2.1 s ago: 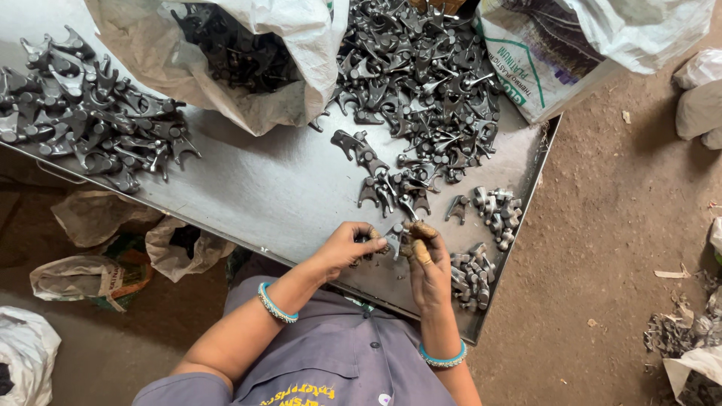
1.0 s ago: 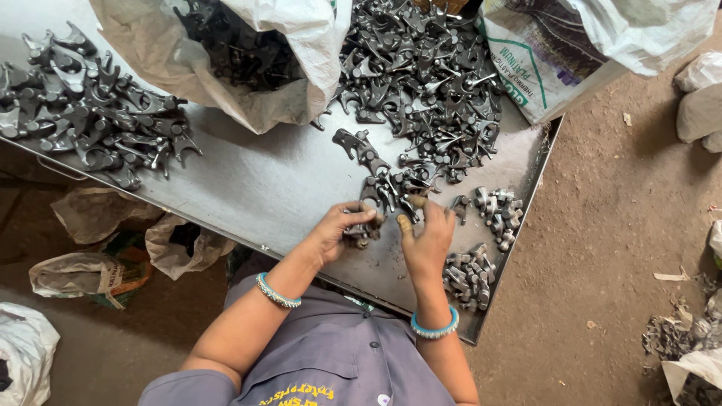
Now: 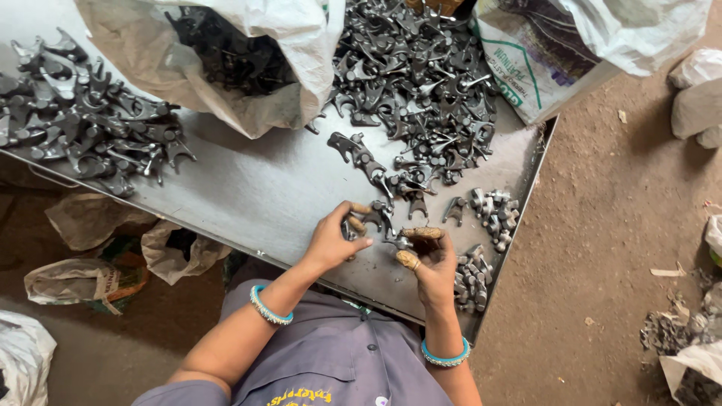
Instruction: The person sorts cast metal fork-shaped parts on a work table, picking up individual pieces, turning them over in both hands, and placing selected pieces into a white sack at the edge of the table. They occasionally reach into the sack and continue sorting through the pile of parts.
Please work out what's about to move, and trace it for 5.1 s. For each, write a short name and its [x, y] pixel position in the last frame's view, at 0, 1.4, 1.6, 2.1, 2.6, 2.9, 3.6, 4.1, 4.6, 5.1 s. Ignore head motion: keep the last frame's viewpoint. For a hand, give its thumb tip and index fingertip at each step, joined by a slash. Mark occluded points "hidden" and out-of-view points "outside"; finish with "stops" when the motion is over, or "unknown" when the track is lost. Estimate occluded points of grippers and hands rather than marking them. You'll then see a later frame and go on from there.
cast metal fork: [352, 229] [361, 267] [360, 263] [247, 100] hidden hidden hidden hidden hidden hidden
cast metal fork: [399, 240] [392, 252] [391, 239] [250, 105] hidden hidden hidden hidden hidden hidden
cast metal fork: [375, 215] [374, 215] [374, 215] [374, 221] [374, 227] [396, 234] [395, 250] [393, 251] [349, 217] [348, 229]
cast metal fork: [361, 155] [361, 155] [361, 155] [361, 155] [361, 155] [359, 159] [371, 204] stops
cast metal fork: [341, 144] [341, 144] [341, 144] [341, 144] [345, 153] [348, 158] [358, 201] stops
left hand: [370, 242]/[368, 214] [381, 234]/[384, 260] [370, 227]/[380, 243] [221, 73]/[229, 76] [349, 166]/[349, 137] [347, 171]/[350, 136] [385, 240]/[387, 234] [381, 234]/[379, 239] [341, 192]/[350, 197] [344, 196]/[365, 212]
right hand: [402, 256]/[419, 234] [414, 245]/[400, 248] [394, 252]/[396, 248] [354, 223]/[368, 197] [361, 254]/[361, 230] [378, 243]/[395, 224] [401, 262]/[413, 236] [395, 260]/[399, 245] [391, 241]/[400, 221] [412, 257]/[424, 232]

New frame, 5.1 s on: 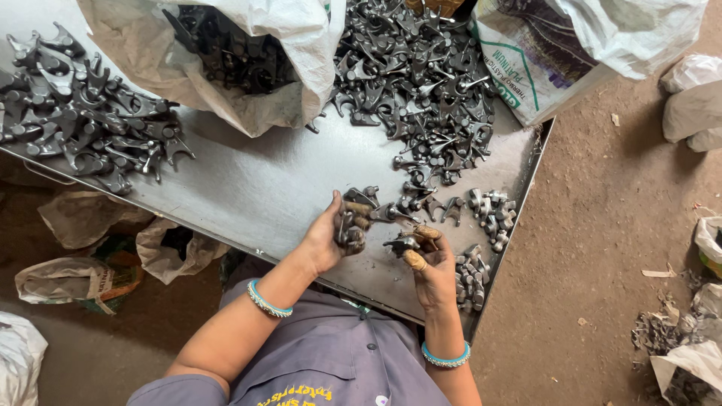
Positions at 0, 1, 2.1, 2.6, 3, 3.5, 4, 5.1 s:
cast metal fork: [346, 229] [364, 260] [274, 156] hidden hidden hidden hidden hidden
cast metal fork: [386, 212] [386, 212] [405, 242] [390, 240] [336, 227] [350, 225] [359, 256] [329, 214]
cast metal fork: [369, 197] [369, 197] [369, 197] [369, 197] [378, 219] [400, 235] [402, 243] [330, 212]
cast metal fork: [355, 198] [355, 198] [355, 198] [355, 198] [355, 198] [372, 202] [379, 208] [390, 225]
left hand: [343, 195]/[364, 212] [385, 224]/[391, 240] [306, 160]/[268, 129] [375, 235]/[368, 224] [348, 205]/[349, 209] [370, 215]/[371, 192] [384, 233]/[376, 241] [353, 216]/[352, 204]
right hand: [410, 256]/[422, 232] [410, 244]/[403, 242] [417, 250]/[416, 239] [416, 234]/[404, 235] [369, 229]/[380, 211] [406, 248]/[421, 225] [407, 250]/[415, 226] [377, 234]/[389, 212]

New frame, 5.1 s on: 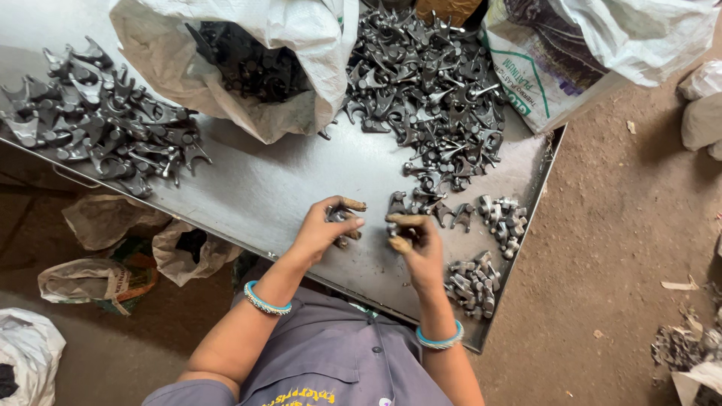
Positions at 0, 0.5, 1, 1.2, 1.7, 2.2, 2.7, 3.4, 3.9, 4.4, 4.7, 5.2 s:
cast metal fork: [340, 219] [371, 257] [365, 259] [353, 232] hidden hidden hidden hidden hidden hidden hidden hidden
cast metal fork: [342, 215] [373, 249] [369, 253] [358, 229] hidden hidden hidden hidden hidden hidden hidden hidden
cast metal fork: [399, 231] [409, 250] [393, 240] [360, 226] hidden hidden hidden hidden hidden hidden hidden hidden
cast metal fork: [396, 204] [396, 204] [396, 204] [396, 204] [390, 237] [382, 248] [395, 254] [378, 255] [374, 223] [386, 251] [386, 249] [373, 232]
left hand: [363, 221]/[362, 209] [394, 248]/[390, 250] [377, 223]/[388, 232] [366, 208]/[368, 210] [285, 65]/[244, 48] [365, 217]/[365, 199] [386, 237]/[383, 239] [383, 224]/[388, 239] [371, 239]/[384, 200] [372, 234]/[386, 192] [384, 259]/[389, 233] [376, 242]/[375, 225]
right hand: [386, 240]/[398, 218] [422, 257]/[428, 234] [401, 253]/[405, 233] [389, 225]/[401, 206] [385, 232]/[395, 219] [387, 256]/[392, 237] [406, 265]/[417, 248] [399, 269]/[403, 254] [403, 255]/[422, 237] [411, 256]/[423, 248] [414, 261]/[431, 255] [431, 260]/[446, 247]

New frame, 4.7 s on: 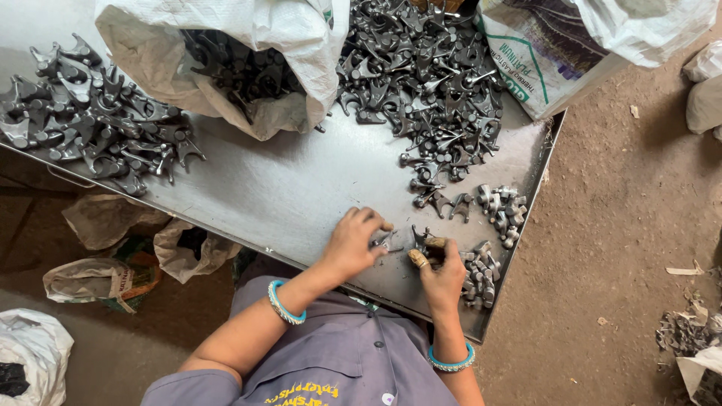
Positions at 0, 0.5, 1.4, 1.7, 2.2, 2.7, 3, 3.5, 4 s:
cast metal fork: [386, 241] [372, 224] [166, 157] hidden hidden hidden hidden hidden hidden
cast metal fork: [422, 241] [425, 238] [429, 236] [424, 237] [263, 182] [202, 166] stops
cast metal fork: [439, 203] [439, 203] [439, 203] [439, 203] [440, 199] [417, 228] [413, 229] [409, 235] [401, 230]
left hand: [383, 251]/[388, 225] [375, 234]/[373, 217] [184, 156]/[191, 150] [351, 204]/[350, 194] [274, 183]/[265, 177] [261, 163]/[255, 152] [398, 236]/[396, 220] [393, 238]/[390, 230] [392, 226]/[390, 225]
right hand: [414, 253]/[431, 246] [431, 251]/[446, 238] [447, 235]/[436, 241] [444, 235]/[433, 242] [431, 209]/[447, 190] [424, 234]/[432, 215] [428, 236]/[427, 214] [420, 248]/[429, 223] [409, 237]/[408, 226]

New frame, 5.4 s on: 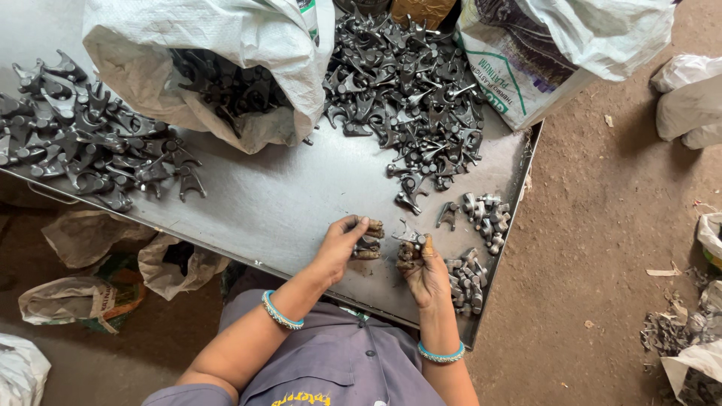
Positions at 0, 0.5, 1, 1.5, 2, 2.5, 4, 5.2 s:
cast metal fork: [367, 242] [358, 242] [370, 252] [361, 266] [347, 239] hidden hidden hidden
cast metal fork: [407, 200] [404, 193] [403, 236] [387, 239] [362, 232] hidden hidden hidden
left hand: [369, 214]/[377, 221] [368, 219]/[370, 221] [395, 258]/[381, 251] [380, 241]/[381, 251] [357, 207]/[365, 214] [227, 55]/[197, 33] [386, 229]/[384, 244] [266, 93]/[245, 77]
right hand: [430, 233]/[416, 235] [399, 204]/[397, 187] [408, 240]/[421, 225] [407, 242]/[405, 227] [383, 221]/[390, 206] [381, 187]/[383, 173] [409, 239]/[401, 233] [381, 260]/[393, 231]

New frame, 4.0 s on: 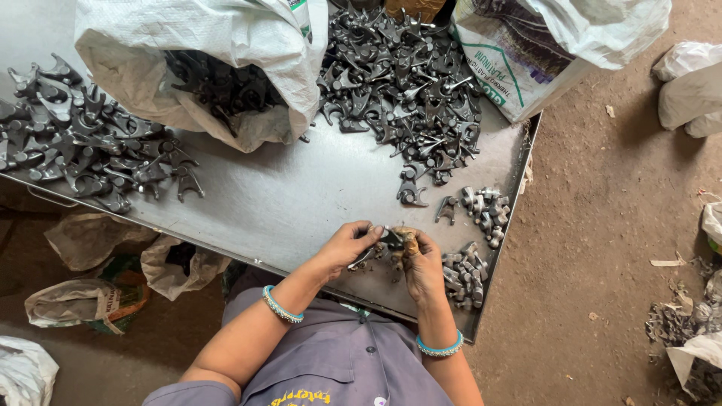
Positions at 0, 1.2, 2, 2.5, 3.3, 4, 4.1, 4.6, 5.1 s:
white woven sack of parts: [208, 69] [208, 69] [208, 69] [208, 69] [208, 69] [208, 69] [208, 69] [208, 69] outside
pile of cast metal forks: [403, 90] [403, 90] [403, 90] [403, 90] [403, 90] [403, 90] [403, 90] [403, 90] [387, 93]
left hand: [386, 226]/[384, 240] [262, 91]/[240, 75] [371, 230]/[368, 232] [368, 224]/[362, 230] [369, 225]/[367, 204] [369, 229]/[364, 225] [346, 221]/[340, 214] [301, 153]/[249, 114] [247, 16]/[224, 20]
right hand: [409, 234]/[401, 229] [382, 257]/[393, 227] [400, 248]/[400, 233] [386, 239]/[387, 232] [400, 232]/[409, 208] [385, 233]/[385, 217] [372, 229]/[374, 210] [327, 127]/[341, 78] [322, 138]/[327, 96]

